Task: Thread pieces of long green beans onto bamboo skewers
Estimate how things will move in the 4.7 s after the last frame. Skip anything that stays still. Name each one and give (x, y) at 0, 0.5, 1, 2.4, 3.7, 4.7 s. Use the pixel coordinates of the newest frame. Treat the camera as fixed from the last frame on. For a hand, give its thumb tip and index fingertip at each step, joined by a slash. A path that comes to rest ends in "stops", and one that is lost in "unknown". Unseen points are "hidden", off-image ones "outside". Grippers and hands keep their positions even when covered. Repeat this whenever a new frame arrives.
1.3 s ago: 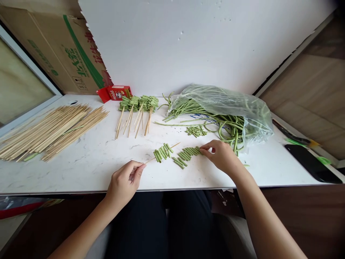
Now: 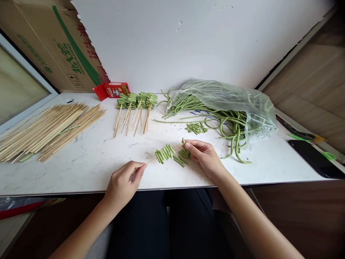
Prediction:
short green bean piece: (184, 142) (183, 146) (183, 147) (181, 148) (172, 149) (174, 151)
short green bean piece: hidden hidden hidden hidden (201, 149) (184, 144)
right hand: (186, 144)/(182, 143) (185, 147)/(183, 148) (184, 149)/(184, 152) (182, 149)/(182, 151) (203, 150)/(202, 148) (186, 146)/(182, 149)

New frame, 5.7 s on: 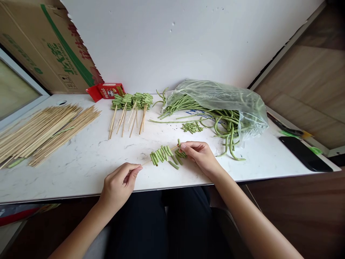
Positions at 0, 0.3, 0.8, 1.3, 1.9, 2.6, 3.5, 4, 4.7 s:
short green bean piece: (179, 144) (179, 144) (179, 144) (179, 147) (178, 149) (177, 150) (171, 149) stops
short green bean piece: hidden hidden hidden hidden hidden hidden (192, 148) (191, 147) (180, 145)
right hand: (181, 146)/(179, 151) (181, 145)/(178, 150) (181, 146)/(179, 149) (181, 149)/(180, 151) (180, 151)/(180, 154) (176, 155)/(178, 158) (190, 139)/(186, 143) (191, 146)/(192, 147) (182, 146)/(180, 147)

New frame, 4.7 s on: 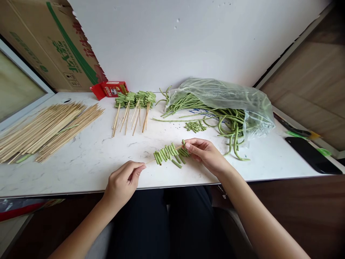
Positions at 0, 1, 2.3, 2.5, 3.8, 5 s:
short green bean piece: (184, 144) (182, 145) (175, 151) (175, 149) (173, 144) (173, 146)
right hand: (186, 145)/(184, 146) (184, 146)/(182, 148) (177, 151)/(177, 154) (177, 149)/(176, 152) (182, 143)/(183, 140) (182, 144)/(183, 141)

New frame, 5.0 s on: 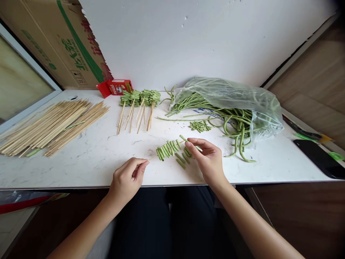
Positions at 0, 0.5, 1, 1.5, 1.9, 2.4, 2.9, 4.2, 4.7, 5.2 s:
short green bean piece: (184, 139) (183, 140) (181, 142) (180, 142) (181, 144) stops
short green bean piece: hidden hidden hidden hidden hidden hidden hidden (194, 138) (188, 142) (188, 143)
right hand: (187, 143)/(188, 140) (185, 146)/(186, 143) (182, 148)/(184, 146) (183, 148)/(184, 146) (182, 147)/(182, 149) (181, 148)/(181, 152) (180, 149)/(181, 153) (196, 139)/(191, 140) (191, 144)/(187, 144) (191, 145)/(187, 145)

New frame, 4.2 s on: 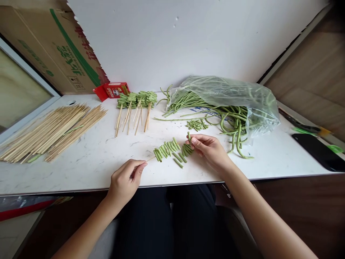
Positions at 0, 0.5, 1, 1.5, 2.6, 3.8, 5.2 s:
short green bean piece: (189, 137) (184, 142) (184, 142) (184, 143) (185, 146) (181, 150) (179, 145)
right hand: (191, 139)/(187, 139) (186, 143)/(183, 143) (186, 144)/(183, 145) (186, 145)/(184, 145) (186, 149)/(186, 149) (181, 153)/(183, 153) (196, 138)/(191, 137)

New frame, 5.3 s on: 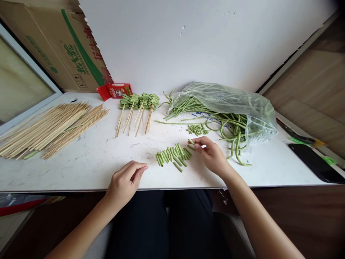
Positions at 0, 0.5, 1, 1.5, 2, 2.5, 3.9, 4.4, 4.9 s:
bamboo skewer with green bean pieces: (165, 155) (165, 154) (165, 155) (165, 155) (166, 158) (167, 159) (128, 100) (129, 99) (130, 98)
short green bean piece: (191, 142) (184, 143) (183, 144) (184, 145) (184, 149) (183, 151) hidden hidden hidden
left hand: (143, 168)/(146, 168) (143, 168)/(146, 168) (143, 168)/(145, 168) (143, 168)/(146, 168) (143, 169)/(147, 169) (143, 169)/(148, 169) (127, 108)/(129, 108) (132, 109)/(131, 108) (137, 103)/(135, 97)
right hand: (194, 143)/(190, 143) (186, 147)/(182, 146) (184, 150)/(183, 146) (184, 150)/(184, 149) (184, 152)/(185, 152) (183, 155)/(185, 155) (192, 144)/(187, 155) stops

